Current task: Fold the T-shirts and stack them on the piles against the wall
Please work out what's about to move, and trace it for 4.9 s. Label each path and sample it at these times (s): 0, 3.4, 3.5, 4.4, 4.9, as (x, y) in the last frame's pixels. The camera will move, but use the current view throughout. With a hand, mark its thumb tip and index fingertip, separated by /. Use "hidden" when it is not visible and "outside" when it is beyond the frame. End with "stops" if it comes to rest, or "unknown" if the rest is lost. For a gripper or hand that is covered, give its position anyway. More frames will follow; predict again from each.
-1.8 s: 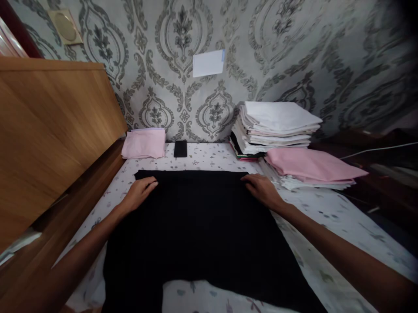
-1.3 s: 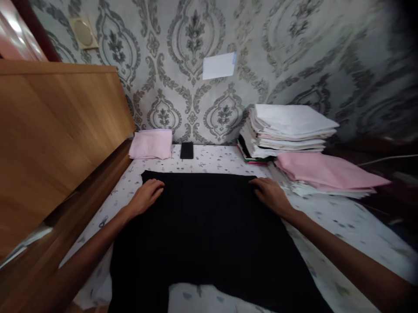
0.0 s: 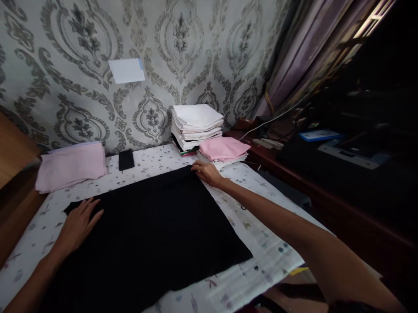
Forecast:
black T-shirt: (149, 230) (144, 216) (142, 216) (142, 201) (148, 208)
left hand: (101, 212)/(99, 200) (78, 226)/(74, 224) unknown
right hand: (196, 172)/(190, 171) (202, 201)/(212, 206) (202, 198)/(209, 203) (208, 191)/(208, 195) (210, 189)/(209, 191)

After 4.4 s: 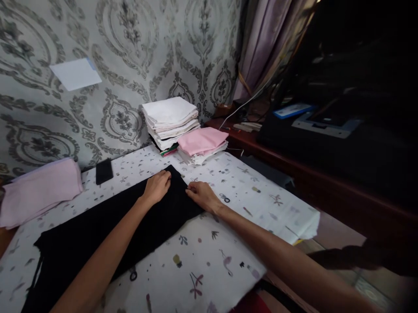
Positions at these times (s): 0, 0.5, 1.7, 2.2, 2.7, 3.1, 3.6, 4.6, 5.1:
black T-shirt: (116, 217) (118, 226) (122, 227) (125, 219) (111, 229) (108, 230) (113, 228) (121, 227) (116, 226)
left hand: (169, 180)/(172, 180) (181, 187)/(174, 192) (64, 230)/(73, 225) (87, 269)/(90, 245) outside outside outside (93, 241)/(97, 222) (118, 249)/(120, 222)
right hand: (187, 191)/(188, 196) (186, 190)/(187, 191) (168, 223)/(161, 207) (83, 233)/(92, 232) (80, 237)/(85, 229) (76, 238)/(86, 235) (119, 248)/(112, 238) (194, 212)/(178, 199) (193, 203)/(189, 196)

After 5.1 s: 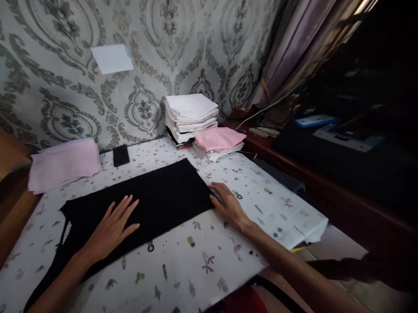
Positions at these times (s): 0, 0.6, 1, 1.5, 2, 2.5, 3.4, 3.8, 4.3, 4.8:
black T-shirt: (138, 204) (144, 205) (140, 209) (142, 206) (144, 205) (160, 200) (168, 197) (163, 201) stops
left hand: (137, 225)/(140, 201) (70, 198)/(64, 200) (46, 248)/(38, 259) (45, 267)/(37, 273) (72, 201)/(60, 204) (126, 165)/(121, 165) (146, 170)/(147, 168) stops
right hand: (212, 194)/(207, 188) outside/(52, 302) (79, 257)/(75, 250) (43, 306)/(38, 303) (48, 288)/(42, 283) (147, 233)/(148, 222) (172, 216)/(169, 207) (164, 180)/(162, 180) (150, 172)/(152, 171) (152, 170)/(151, 167)

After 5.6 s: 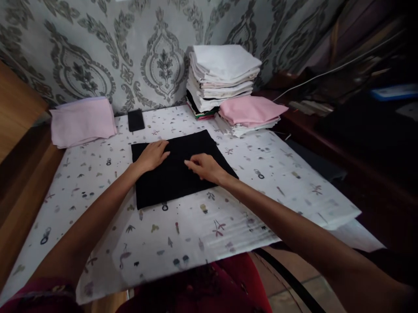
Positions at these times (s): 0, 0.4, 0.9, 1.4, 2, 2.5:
left hand: (169, 152)/(169, 143) (169, 154)/(171, 144) (165, 157)/(165, 147) (136, 149)/(133, 141) (137, 209)/(133, 201) (139, 214)/(141, 207)
right hand: (184, 160)/(190, 169) (188, 183)/(189, 185) (156, 143)/(154, 139) (154, 153)/(154, 143) (124, 161)/(126, 156) (125, 161)/(126, 154)

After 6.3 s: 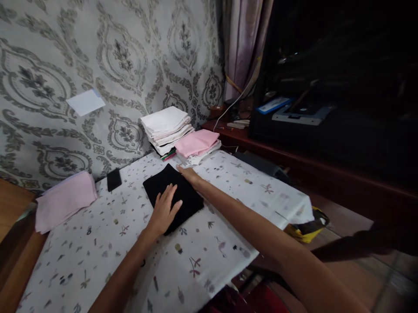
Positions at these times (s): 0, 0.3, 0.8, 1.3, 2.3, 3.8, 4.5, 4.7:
black T-shirt: (173, 196) (172, 193) (173, 194) (174, 197) (176, 197) (175, 198) (154, 193) (160, 143)
left hand: (180, 199)/(178, 185) (180, 204)/(178, 190) (175, 200)/(174, 188) (173, 197)/(173, 186) (145, 183)/(146, 184) (169, 219)/(164, 221) (136, 197)/(131, 190) (139, 145)/(134, 140)
right hand: (177, 167)/(176, 175) (178, 177)/(176, 172) (181, 180)/(183, 174) (190, 186)/(188, 181) (162, 182)/(163, 175) (162, 180)/(162, 174) (169, 169)/(166, 168) (177, 127)/(176, 127)

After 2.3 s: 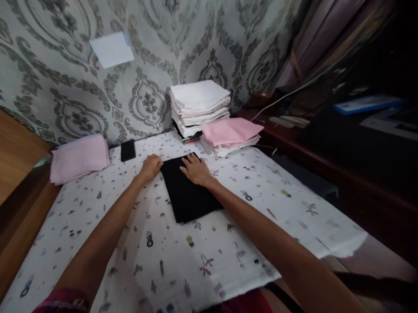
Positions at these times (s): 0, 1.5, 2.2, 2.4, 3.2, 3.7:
black T-shirt: (191, 186) (193, 188) (174, 179) (192, 122) (197, 92) (202, 93)
left hand: (161, 163)/(161, 165) (186, 212)/(179, 212) (155, 180)/(149, 170) (170, 118)/(164, 110) (180, 95)/(178, 92) (107, 157)/(105, 151)
right hand: (181, 167)/(182, 159) (181, 165)/(181, 158) (197, 156)/(192, 154) (219, 106)/(216, 105) (224, 84)/(223, 81) (193, 100)/(194, 100)

